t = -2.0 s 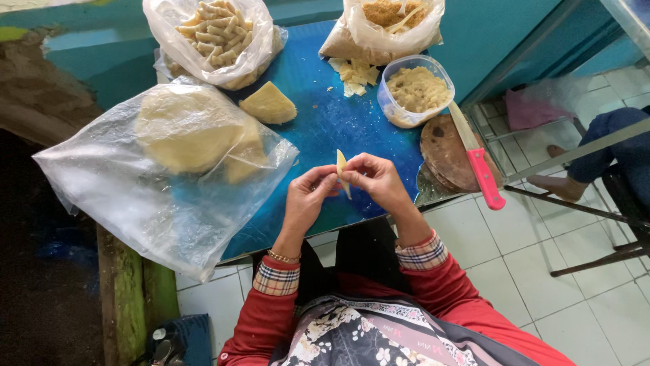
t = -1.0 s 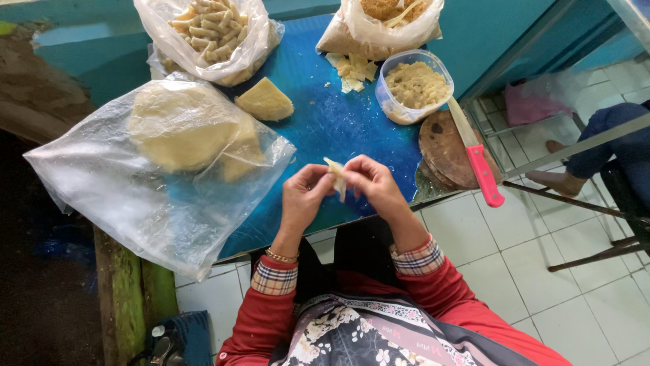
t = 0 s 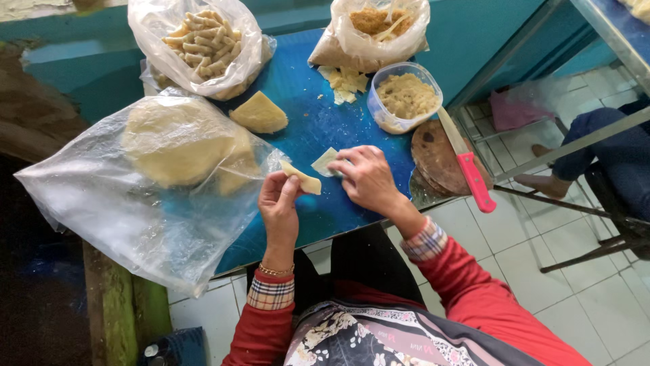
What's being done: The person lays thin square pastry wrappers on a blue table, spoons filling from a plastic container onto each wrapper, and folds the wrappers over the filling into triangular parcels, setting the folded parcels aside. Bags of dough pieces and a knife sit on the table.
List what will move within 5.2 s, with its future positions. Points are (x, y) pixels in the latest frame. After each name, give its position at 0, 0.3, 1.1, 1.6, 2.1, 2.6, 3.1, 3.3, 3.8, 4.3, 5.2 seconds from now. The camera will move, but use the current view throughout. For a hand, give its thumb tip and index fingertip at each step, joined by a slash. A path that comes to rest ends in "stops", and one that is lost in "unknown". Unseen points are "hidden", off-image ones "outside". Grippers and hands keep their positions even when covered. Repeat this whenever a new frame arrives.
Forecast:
thin pale pastry wrapper: (303, 179) (323, 178) (341, 211) (332, 175) stops
left hand: (293, 177)/(294, 174) (316, 180)/(319, 177) (334, 208)/(330, 204) (315, 185)/(320, 183) (326, 196)/(327, 182) (325, 200)/(327, 182) (326, 200)/(329, 182) (327, 201)/(330, 182) (328, 202)/(331, 183) (329, 200)/(331, 181) (329, 209)/(333, 192)
right hand: (346, 178)/(333, 167) (331, 203)/(337, 175) (347, 209)/(344, 205) (352, 190)/(342, 181) (390, 130)/(396, 113) (397, 128)/(402, 123) (359, 165)/(338, 157) (349, 170)/(330, 155) (359, 154)/(334, 145) (364, 178)/(337, 174) (382, 39)/(382, 36)

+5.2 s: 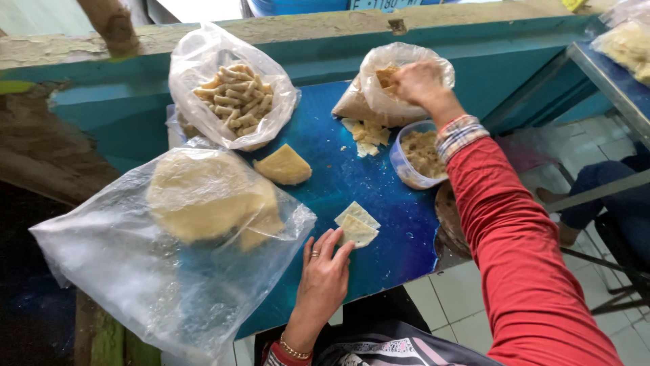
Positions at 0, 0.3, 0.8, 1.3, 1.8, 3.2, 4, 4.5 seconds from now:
small pale plastic spoon: (408, 79) (406, 78) (379, 190) (364, 221) (366, 225) hidden (404, 84) (404, 84)
left hand: (346, 261)/(352, 244) (345, 259)/(350, 243) (336, 246)/(339, 232) (340, 238)/(350, 220) (339, 241)/(348, 226) (338, 239)/(332, 232) (342, 232)/(337, 221) (338, 234)/(341, 233)
right hand: (398, 88)/(398, 85) (424, 73)/(421, 77) (396, 182)/(393, 184) (372, 212)/(371, 210) (375, 214)/(373, 211) (405, 82)/(405, 68) (357, 229)/(360, 218) (350, 241)/(349, 227)

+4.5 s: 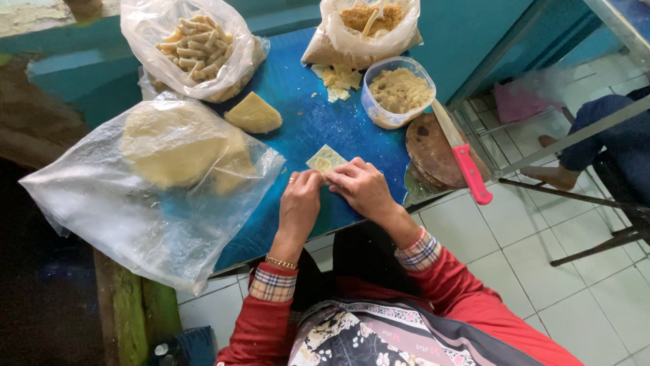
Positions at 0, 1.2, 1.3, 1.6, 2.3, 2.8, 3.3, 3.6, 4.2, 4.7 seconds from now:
left hand: (319, 183)/(321, 181) (317, 164)/(316, 164) (316, 162)/(314, 160) (315, 162)/(316, 161) (319, 162)/(317, 160) (318, 168)/(319, 169) (321, 166)/(318, 167) (317, 165)/(317, 155) (317, 166)/(312, 158) (319, 168)/(311, 157)
right hand: (331, 188)/(328, 175) (325, 164)/(328, 157) (327, 165)/(329, 160) (325, 166)/(328, 163) (328, 158)/(329, 158) (327, 156)/(323, 152) (327, 150)/(325, 143) (324, 148)/(324, 143) (320, 150)/(319, 143) (319, 150)/(318, 144)

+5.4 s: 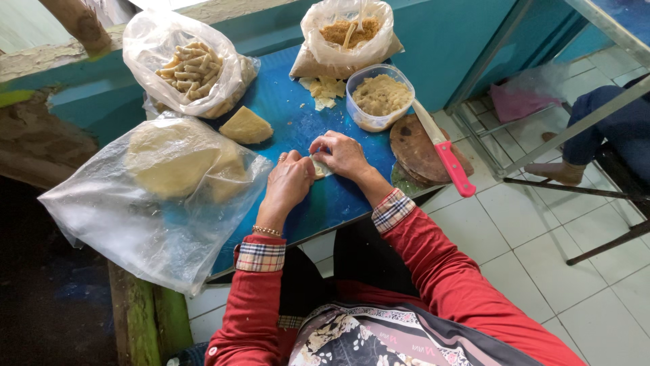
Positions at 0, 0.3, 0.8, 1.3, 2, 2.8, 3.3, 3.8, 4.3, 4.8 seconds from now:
thin pale pastry wrapper: (318, 174) (320, 177) (321, 181) (324, 205) (325, 204) (328, 206) (330, 211) stops
left hand: (309, 178)/(309, 173) (313, 177)/(310, 177) (315, 185)/(312, 181) (320, 209)/(314, 208) (323, 205)/(317, 191) (328, 212)/(316, 203) (327, 222)/(324, 220) (327, 222)/(321, 218) stops
right hand: (314, 158)/(314, 151) (313, 158)/(313, 152) (314, 157)/(313, 151) (315, 149)/(312, 146) (324, 141)/(322, 135) (337, 205)/(337, 198) (339, 212)/(340, 205) (329, 216)/(333, 212) (328, 218)/(329, 214) (333, 221)/(336, 215)

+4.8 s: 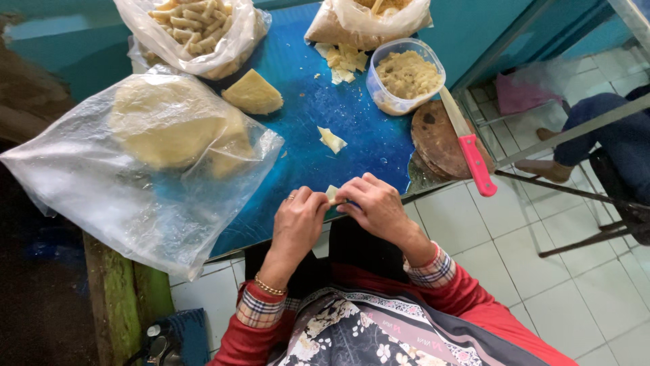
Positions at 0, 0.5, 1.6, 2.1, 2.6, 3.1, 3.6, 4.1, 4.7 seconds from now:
thin pale pastry wrapper: (332, 140) (332, 140) (332, 140) (328, 164) (322, 167) (336, 177) (335, 175) (339, 175) (341, 175)
left hand: (329, 203)/(324, 203) (333, 204)/(328, 199) (311, 181)/(313, 177) (326, 166)/(321, 147) (316, 161)/(314, 143) (333, 166)/(326, 162) (325, 173)/(324, 154) (317, 193)/(325, 187) (320, 198)/(328, 188)
right hand: (338, 207)/(342, 200) (336, 195)/(337, 192) (320, 119)/(328, 111) (338, 156)/(338, 149) (320, 164)/(321, 158) (344, 167)/(348, 161) (341, 170)/(346, 164) (393, 101)/(400, 94) (368, 154)/(351, 147)

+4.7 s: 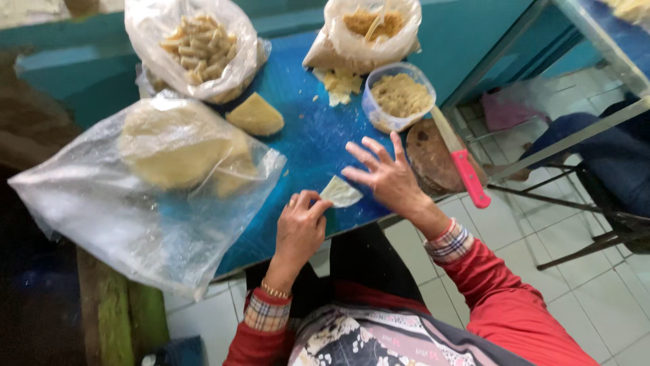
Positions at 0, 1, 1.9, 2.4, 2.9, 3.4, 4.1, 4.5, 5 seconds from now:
small pale plastic spoon: (373, 27) (383, 25) (359, 35) (375, 59) (355, 186) (351, 188) (349, 187) (391, 80) hidden
left hand: (321, 215)/(329, 205) (324, 218)/(330, 211) (323, 216)/(328, 211) (317, 209)/(324, 200) (323, 201)/(331, 189) (328, 206)/(340, 191) (330, 210)/(338, 195) (320, 200)/(324, 192) (328, 203)/(328, 199)
right hand: (366, 171)/(349, 164) (406, 9)/(404, 16) (369, 14)/(369, 18) (401, 48)/(396, 53) (371, 176)/(367, 174) (367, 189)/(363, 183) (364, 191)/(361, 184) (419, 80)/(415, 81) (365, 26)/(368, 16)

